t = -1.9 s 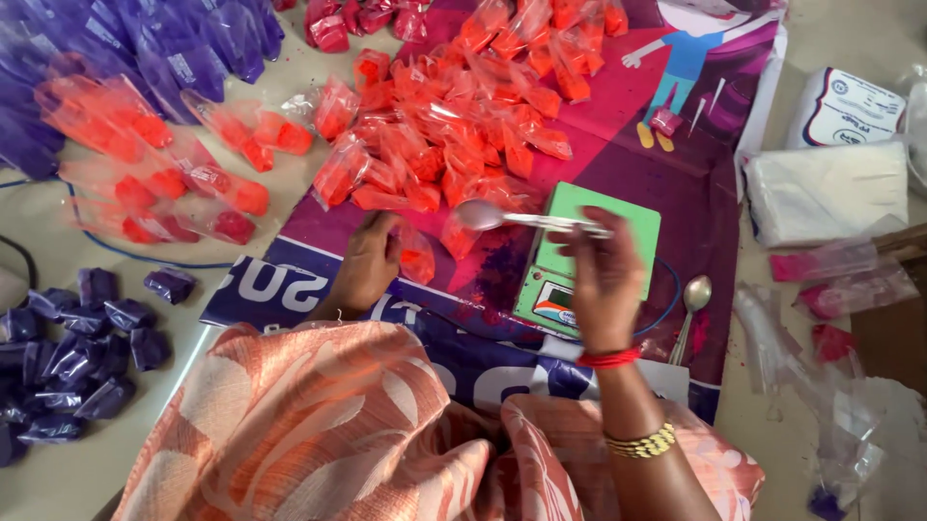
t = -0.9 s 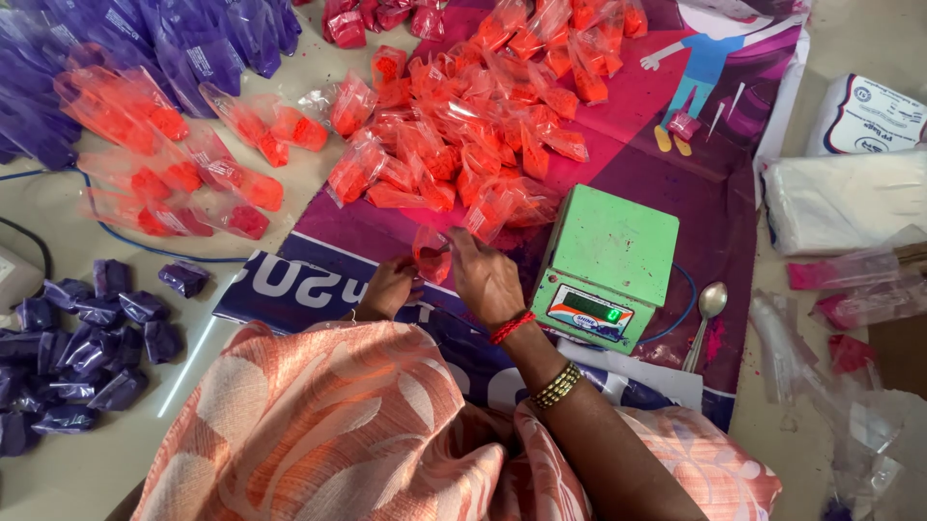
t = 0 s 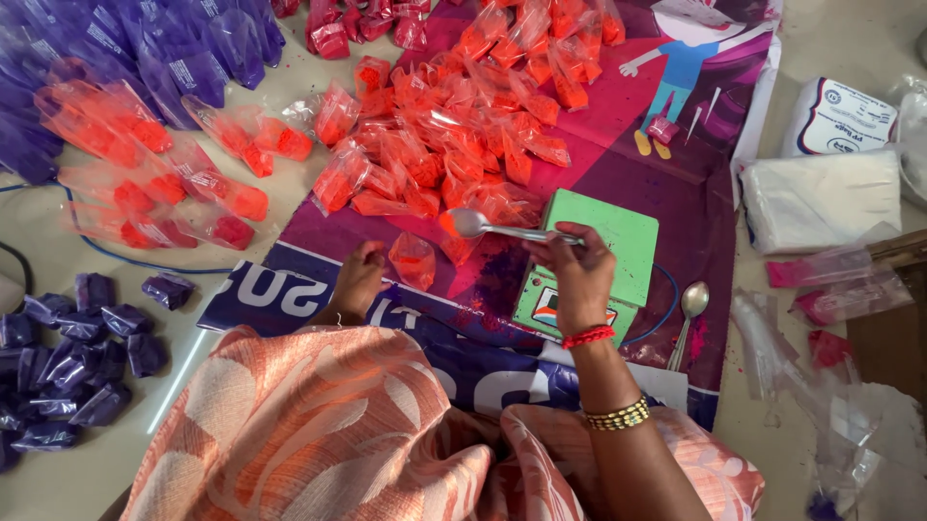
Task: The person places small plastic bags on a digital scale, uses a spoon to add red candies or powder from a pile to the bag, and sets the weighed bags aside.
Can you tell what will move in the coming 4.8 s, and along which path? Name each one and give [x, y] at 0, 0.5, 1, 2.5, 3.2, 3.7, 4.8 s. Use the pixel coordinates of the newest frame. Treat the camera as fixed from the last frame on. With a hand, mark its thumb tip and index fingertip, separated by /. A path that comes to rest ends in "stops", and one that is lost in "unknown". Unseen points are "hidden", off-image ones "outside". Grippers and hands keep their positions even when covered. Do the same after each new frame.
steel spoon: [510, 230] [532, 221] hidden [559, 229] [560, 235] stops
small bag of red powder: [413, 262] [413, 262] [411, 256] [284, 195] stops
small bag of red powder: [378, 204] [378, 204] [378, 204] [378, 204] [378, 204] [378, 204] [393, 242]
left hand: [381, 256]/[384, 246] [380, 257]/[382, 247] [394, 266]/[399, 237] [355, 174]/[364, 151] [376, 173]/[385, 154] [350, 175]/[350, 162] [404, 252]/[386, 235]
right hand: [554, 235]/[555, 228] [569, 225]/[573, 221] [527, 251]/[524, 240] [593, 244]/[597, 238] [597, 255]/[599, 248] stops

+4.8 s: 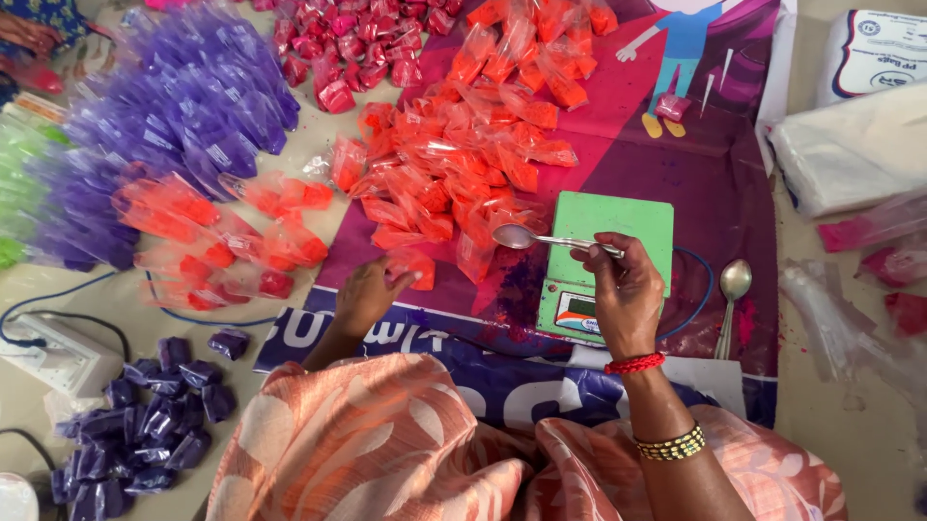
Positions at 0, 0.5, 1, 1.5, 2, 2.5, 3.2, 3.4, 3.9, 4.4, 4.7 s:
steel spoon: [555, 240] [559, 241] [565, 248] [566, 245] [569, 243] [716, 208] [721, 217] stops
small bag of red powder: [410, 269] [406, 266] [424, 278] [429, 260] [432, 279] [439, 239] [597, 235] [603, 233] stops
left hand: [417, 277]/[400, 263] [393, 256]/[394, 247] [422, 263]/[419, 263] [433, 271]/[417, 257] [411, 279]/[409, 279] [433, 220]/[428, 221] [586, 244]/[587, 233] [591, 230]/[612, 198] [541, 382]/[549, 374] [536, 449]/[545, 421] [527, 450]/[532, 421]
right hand: [596, 249]/[597, 242] [600, 249]/[603, 242] [604, 254]/[605, 245] [604, 253]/[606, 242] [608, 249]/[609, 239] [780, 233]/[786, 228] [782, 243]/[784, 238] [782, 241]/[786, 236] [785, 245]/[796, 237] stops

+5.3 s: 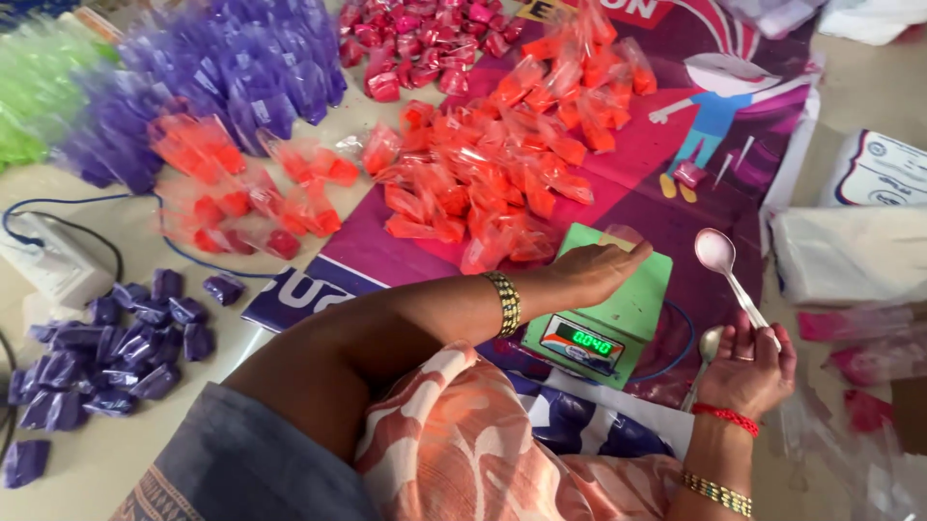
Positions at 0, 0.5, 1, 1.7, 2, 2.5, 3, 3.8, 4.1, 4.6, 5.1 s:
small bag of red powder: [620, 240] [406, 239] [313, 250] stops
small bag of red powder: [411, 227] [411, 227] [411, 227] [426, 209] [418, 234] [421, 261] [429, 249] [439, 254] [443, 274] [455, 274] [534, 242]
left hand: [616, 276]/[632, 258] [399, 221]/[408, 184] [361, 221]/[369, 210] [409, 229]/[412, 227] [396, 213]/[400, 201] [424, 263]/[415, 246] [419, 245]/[415, 243] [431, 246]/[430, 244] [442, 260]/[441, 258] [451, 285]/[446, 267] [525, 223]/[525, 224]

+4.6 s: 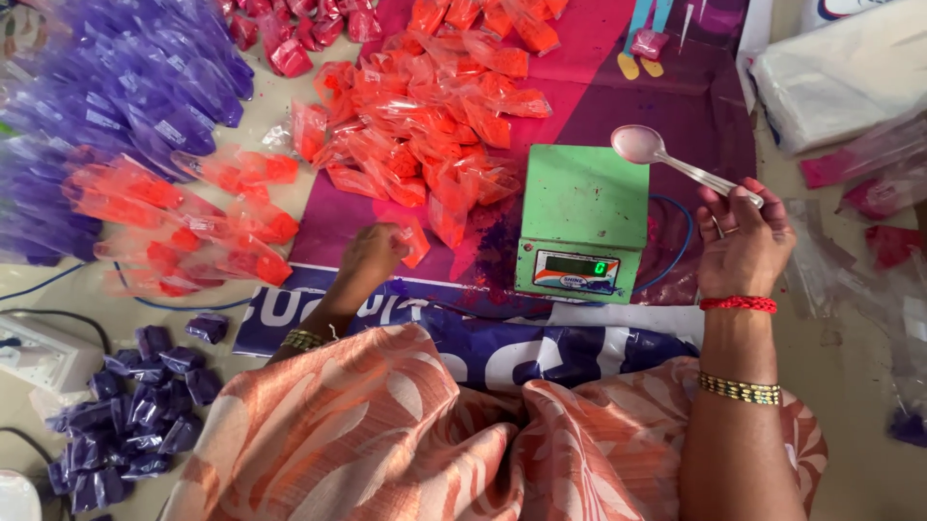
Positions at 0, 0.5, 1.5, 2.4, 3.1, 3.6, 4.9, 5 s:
steel spoon: [684, 166] [686, 163] [699, 155] [710, 146] [581, 166] [588, 176] [663, 162] [662, 163]
small bag of red powder: [408, 240] [456, 185] [558, 184] [566, 187] [547, 182] stops
left hand: [409, 252]/[398, 235] [439, 166]/[441, 168] [546, 199]/[567, 160] [522, 224]/[520, 192] [538, 236]/[545, 204] [542, 235]/[542, 194] [505, 228]/[499, 196] [489, 217]/[485, 187]
right hand: [739, 193]/[748, 184] [748, 190]/[756, 181] [761, 191]/[767, 181] [788, 162]/[803, 147] [609, 157]/[615, 132] [619, 172]/[628, 151] [723, 153]/[729, 147] [723, 154]/[728, 149]

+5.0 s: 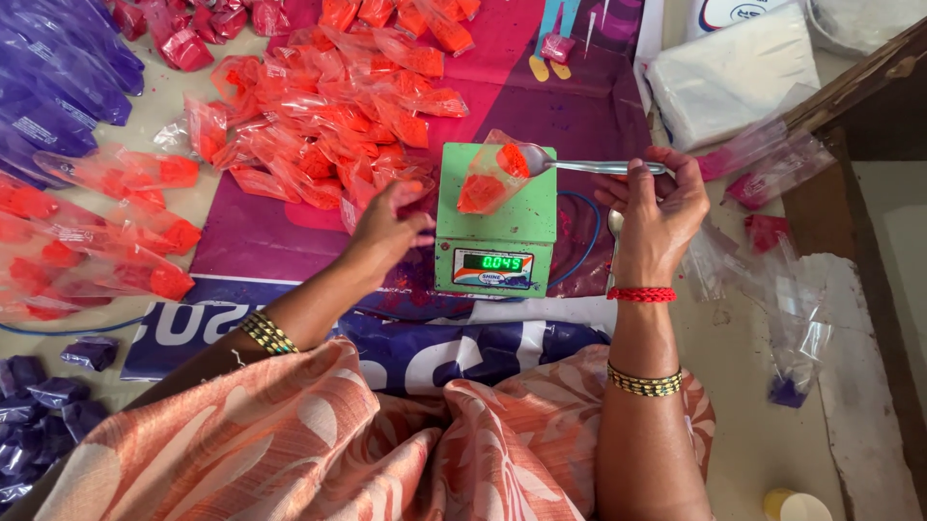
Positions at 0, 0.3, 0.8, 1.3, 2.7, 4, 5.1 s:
steel spoon: [587, 166] [585, 166] [584, 164] [589, 154] [407, 231] [502, 176] [509, 178]
small bag of red powder: [487, 181] [487, 181] [487, 181] [487, 181] [487, 181] [487, 181] [466, 179]
small bag of red powder: [355, 213] [355, 213] [366, 219] [361, 223] [390, 246] [385, 243] [380, 225]
left hand: [424, 218]/[418, 187] [339, 187]/[330, 161] [360, 199]/[354, 196] [343, 216]/[344, 206] [381, 244]/[373, 215] [379, 238]/[379, 220] [445, 241]/[451, 212]
right hand: [639, 159]/[644, 154] [640, 161]/[645, 155] [642, 159]/[649, 155] [651, 153]/[657, 149] [429, 233]/[433, 220] [536, 167]/[540, 147] [537, 175]/[542, 156]

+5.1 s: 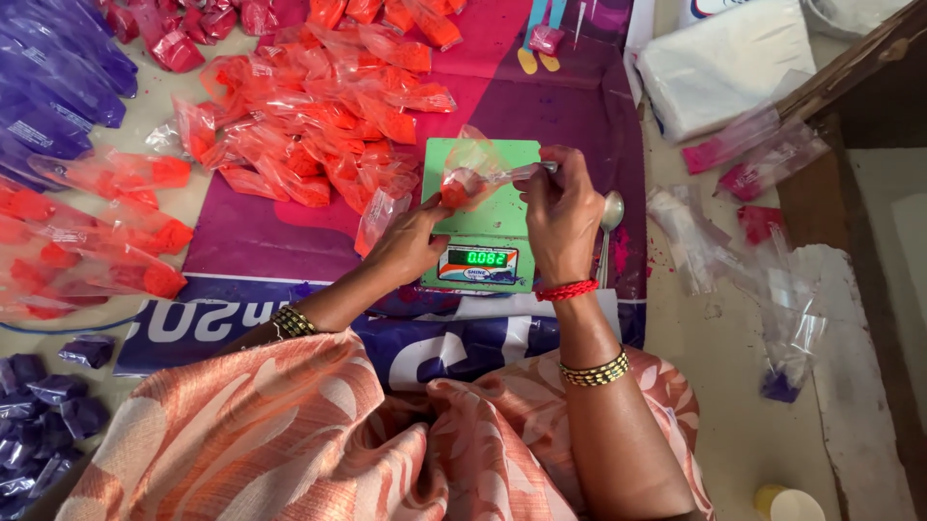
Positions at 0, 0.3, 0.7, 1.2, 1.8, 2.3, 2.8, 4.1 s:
steel spoon: [510, 175] [517, 176] [515, 176] [511, 184] [534, 167] [557, 157] [562, 153] [417, 214]
small bag of red powder: [380, 223] [380, 223] [380, 223] [380, 223] [383, 228] [385, 232] [381, 239] [380, 241]
left hand: [446, 240]/[452, 211] [448, 243]/[456, 210] [447, 244]/[460, 211] [448, 246]/[462, 209] [423, 221]/[431, 198] [389, 198]/[393, 181] [391, 209]/[371, 210] [373, 242]/[365, 216]
right hand: [538, 171]/[543, 153] [553, 167]/[559, 156] [550, 173]/[555, 159] [545, 180]/[548, 167] [589, 163]/[591, 158] [617, 160]/[621, 157] [624, 158]/[628, 154] [457, 202]/[460, 196]

